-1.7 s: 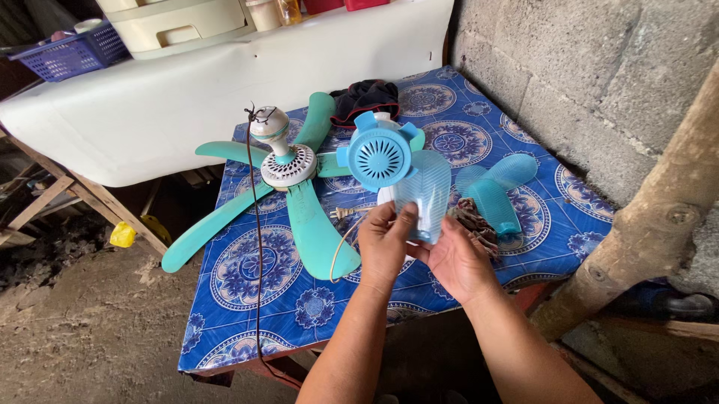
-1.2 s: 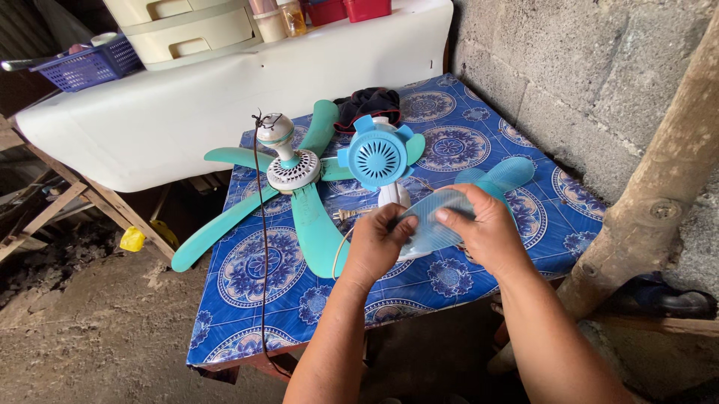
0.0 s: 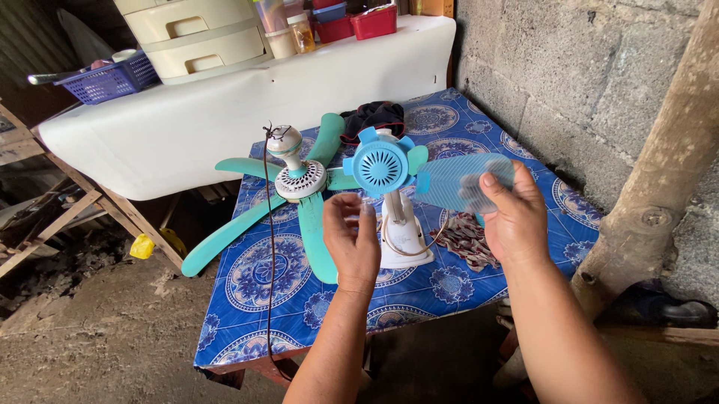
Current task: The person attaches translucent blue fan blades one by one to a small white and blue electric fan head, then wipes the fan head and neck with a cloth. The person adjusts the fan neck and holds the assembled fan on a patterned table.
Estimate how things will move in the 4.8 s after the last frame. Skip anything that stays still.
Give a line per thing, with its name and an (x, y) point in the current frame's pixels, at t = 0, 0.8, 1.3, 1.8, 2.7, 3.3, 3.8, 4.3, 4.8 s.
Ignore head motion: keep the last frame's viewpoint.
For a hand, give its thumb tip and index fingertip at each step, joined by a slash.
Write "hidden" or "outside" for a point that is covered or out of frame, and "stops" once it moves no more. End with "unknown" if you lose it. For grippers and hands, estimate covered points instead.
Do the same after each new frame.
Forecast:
translucent blue fan blade: (464, 183) (462, 133) (459, 132) (461, 133) (447, 138) (444, 144) (453, 143) (462, 161) (460, 182)
left hand: (369, 206)/(358, 200) (388, 141)/(367, 135) (388, 142)/(371, 131) (382, 136)/(374, 133) (375, 130)/(372, 131) (370, 127)/(372, 130) (383, 129)/(367, 116) (415, 167)/(339, 137) (418, 182)/(335, 156)
right hand: (486, 177)/(489, 166) (482, 129)/(498, 92) (479, 122)/(490, 90) (484, 124)/(502, 91) (471, 133)/(489, 101) (465, 139)/(484, 112) (471, 152)/(499, 108) (473, 169)/(500, 129) (477, 195)/(491, 164)

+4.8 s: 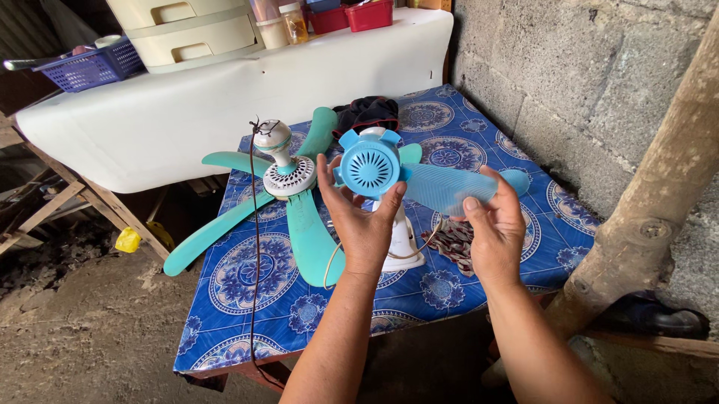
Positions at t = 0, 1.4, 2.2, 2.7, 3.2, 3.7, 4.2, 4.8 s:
translucent blue fan blade: (449, 189) (394, 218) stops
translucent blue fan blade: (477, 217) (477, 217) (477, 217) (477, 196) (463, 147) (462, 142) stops
left hand: (406, 187)/(320, 157) (416, 219)/(362, 189) (403, 205)/(328, 179) (372, 158)/(333, 127) (378, 130)/(369, 129) (370, 131)/(373, 130) stops
right hand: (468, 201)/(483, 169) (439, 259)/(437, 245) (483, 226)/(494, 207) (482, 202)/(482, 184) (462, 162)/(478, 138) (460, 157)/(507, 122) (454, 156)/(503, 123) (452, 154)/(511, 119)

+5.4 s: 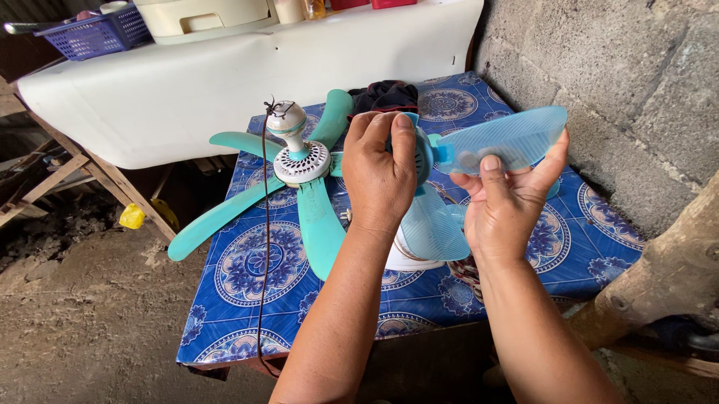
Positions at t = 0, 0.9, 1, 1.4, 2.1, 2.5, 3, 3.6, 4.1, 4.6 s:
translucent blue fan blade: (501, 141) (495, 145) (494, 146) (498, 150) (484, 185) (457, 210) (427, 233) stops
translucent blue fan blade: (466, 221) (466, 221) (466, 221) (466, 221) (466, 221) (466, 221) (466, 221) (466, 221) (452, 209) (458, 219)
left hand: (402, 116)/(404, 116) (404, 117)/(404, 119) (404, 117)/(404, 119) (411, 118)/(408, 118) (419, 159)/(338, 124) (422, 164)/(349, 125) (441, 175)/(368, 119) (435, 175)/(369, 118) (438, 181)/(378, 118) (444, 167)/(377, 122)
right hand: (486, 156)/(563, 122) (477, 160)/(552, 130) (476, 162)/(548, 132) (480, 166)/(552, 140) (488, 206)/(548, 172) (510, 232)/(498, 227) (443, 259)/(440, 259) (476, 218)/(471, 214) (458, 218)/(463, 213) (467, 217)/(474, 204)

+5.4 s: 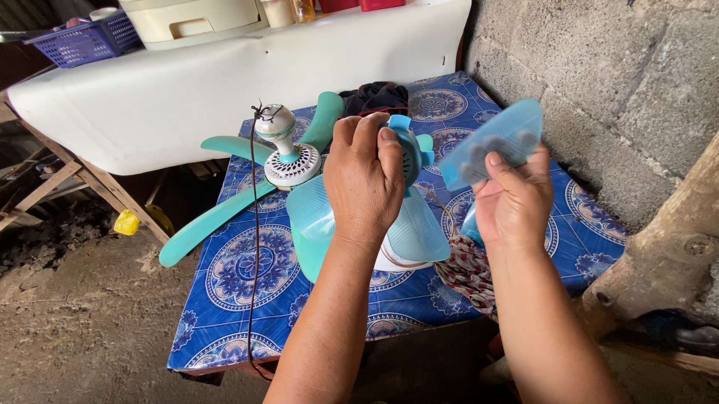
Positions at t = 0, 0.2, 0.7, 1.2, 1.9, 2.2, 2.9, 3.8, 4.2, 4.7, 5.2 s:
translucent blue fan blade: (492, 145) (483, 145) (485, 141) (480, 146) (476, 153) (473, 156) (470, 162) (444, 220) (417, 250) stops
left hand: (385, 128)/(385, 116) (392, 118)/(387, 119) (389, 116)/(384, 119) (391, 117)/(384, 120) (392, 115)/(387, 120) (392, 117)/(387, 122) (395, 120)/(390, 124) (410, 153)/(358, 107) (433, 172)/(374, 116) (395, 194)/(378, 118) (410, 195)/(365, 118)
right hand: (489, 153)/(517, 120) (484, 156)/(539, 113) (487, 155)/(546, 123) (483, 158)/(542, 127) (475, 167)/(547, 143) (470, 168)/(540, 148) (468, 174)/(532, 155) (449, 243)/(476, 226) (403, 271)/(411, 256) (459, 245)/(449, 225) (476, 224)/(487, 209)

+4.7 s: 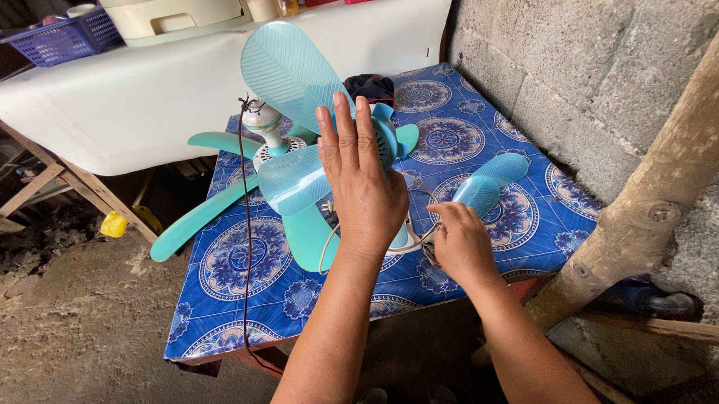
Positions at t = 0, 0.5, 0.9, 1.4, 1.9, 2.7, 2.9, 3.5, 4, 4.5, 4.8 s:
small white and blue electric fan: (367, 144) (367, 138) (366, 142) (364, 143) (362, 145) (367, 142) (368, 140) (375, 135) stops
translucent blue fan blade: (475, 196) (475, 196) (469, 192) (458, 199) (459, 188) (462, 136) (460, 133) (460, 137) (460, 138) (454, 140) (442, 144)
left hand: (378, 174)/(358, 100) (392, 175)/(345, 100) (400, 166)/(344, 103) (390, 172)/(347, 105) (388, 173)/(346, 108) (369, 145)/(353, 106) (369, 137)/(356, 105) (373, 131)/(372, 98) (380, 124)/(379, 81) (384, 126)/(382, 86) (388, 126)/(382, 85)
right hand: (442, 225)/(433, 206) (460, 206)/(470, 191) (446, 217)/(474, 186) (451, 220)/(465, 178) (469, 200)/(464, 181) (497, 125)/(524, 99) (496, 129)/(519, 108) (497, 135)/(520, 119) (495, 140)/(516, 130) (499, 139)/(518, 133) (480, 143)/(497, 125)

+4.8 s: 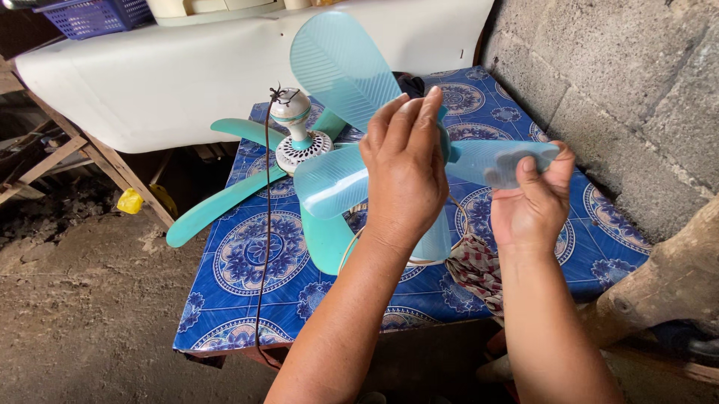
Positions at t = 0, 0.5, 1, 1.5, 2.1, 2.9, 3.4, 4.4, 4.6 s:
small white and blue electric fan: (420, 144) (419, 144) (417, 144) (418, 146) (404, 142) (402, 144) (403, 144) (414, 145) (410, 143)
translucent blue fan blade: (504, 163) (511, 165) (510, 167) (510, 171) (504, 169) (502, 170) (500, 170) (466, 227) (465, 235)
left hand: (433, 133)/(435, 87) (431, 133)/(432, 88) (430, 137)/(431, 90) (430, 140)/(432, 90) (417, 137)/(365, 112) (412, 137)/(372, 161) (414, 137)/(374, 154) (454, 177)/(407, 109) (437, 180)/(405, 108)
right hand: (530, 159)/(552, 141) (541, 161)/(556, 150) (542, 166)/(562, 156) (537, 173)/(561, 163) (527, 172)/(566, 152) (530, 166)/(563, 147) (524, 167)/(553, 150) (461, 251)/(458, 219) (487, 227)/(465, 203)

